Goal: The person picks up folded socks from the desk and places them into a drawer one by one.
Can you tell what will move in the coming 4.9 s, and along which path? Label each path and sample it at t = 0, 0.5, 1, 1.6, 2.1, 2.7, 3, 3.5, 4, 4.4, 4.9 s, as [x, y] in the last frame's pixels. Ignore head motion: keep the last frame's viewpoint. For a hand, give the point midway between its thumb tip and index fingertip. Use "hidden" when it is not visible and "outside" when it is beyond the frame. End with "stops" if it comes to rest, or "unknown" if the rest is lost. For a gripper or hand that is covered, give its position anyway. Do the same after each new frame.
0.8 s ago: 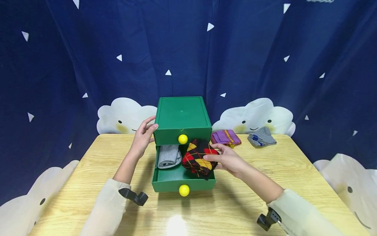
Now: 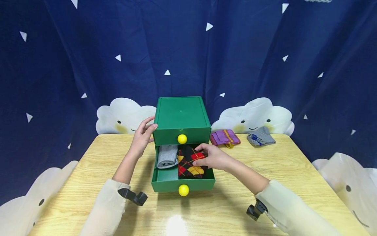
green drawer with yellow knob: [183, 176] [183, 176] [183, 176] [183, 176] [183, 176] [183, 176] [183, 176] [182, 175] [182, 171] [183, 165] [182, 158]
right hand: [195, 158] [193, 159] [194, 156] [194, 158] [195, 165] [191, 190] [189, 195] [186, 193] [186, 187] [186, 177] [186, 168]

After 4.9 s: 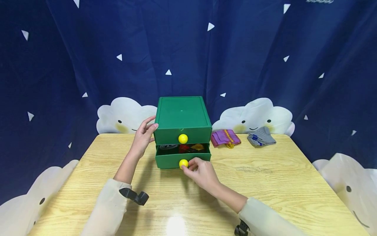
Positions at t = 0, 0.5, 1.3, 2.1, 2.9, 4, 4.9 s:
green drawer with yellow knob: hidden [183, 164] [183, 164] [183, 164] [183, 163] [183, 170] [183, 181]
right hand: [187, 167] [186, 160] [185, 156] [186, 157] [186, 165] [183, 179] [184, 202]

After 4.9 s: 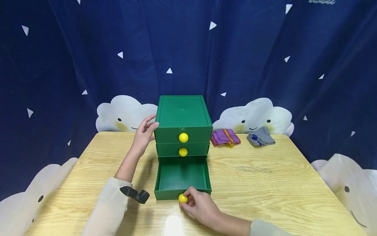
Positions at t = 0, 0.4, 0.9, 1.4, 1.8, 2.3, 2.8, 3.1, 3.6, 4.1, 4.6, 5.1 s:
right hand: [184, 201] [184, 205] [185, 205] [203, 182] [235, 152] [238, 147] [233, 144] [231, 142] [228, 140] [227, 140] [228, 140] [230, 133]

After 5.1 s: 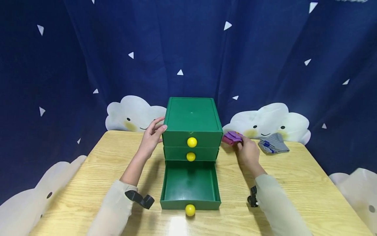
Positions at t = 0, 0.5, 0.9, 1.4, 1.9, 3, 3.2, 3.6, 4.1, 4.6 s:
purple socks with orange trim: [232, 138] [234, 144] [234, 150] [234, 161] [224, 173] [189, 183] [186, 182] [181, 180] [178, 178] [178, 177]
right hand: [241, 138] [244, 143] [245, 150] [244, 158] [234, 169] [198, 177] [195, 176] [189, 175] [185, 171] [185, 171]

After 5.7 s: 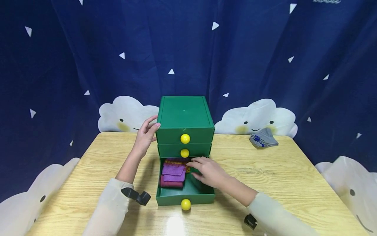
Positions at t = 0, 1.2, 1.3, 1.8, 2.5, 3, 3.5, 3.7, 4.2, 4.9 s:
right hand: [192, 169] [269, 144] [268, 144] [264, 144] [262, 143] [260, 144] [260, 146] [259, 147] [263, 148] [268, 145]

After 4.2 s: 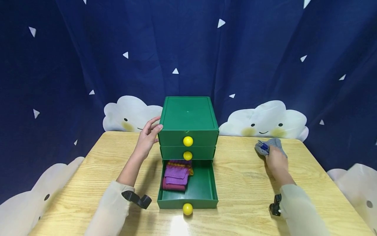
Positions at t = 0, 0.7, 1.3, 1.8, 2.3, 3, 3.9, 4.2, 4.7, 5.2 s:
gray socks with blue markings: [269, 146] [268, 148] [260, 144] [249, 148] [245, 154] [226, 174] [200, 175] [198, 174] stops
right hand: [270, 151] [276, 149] [268, 146] [259, 150] [255, 157] [238, 177] [207, 178] [202, 176] [199, 174] [202, 179]

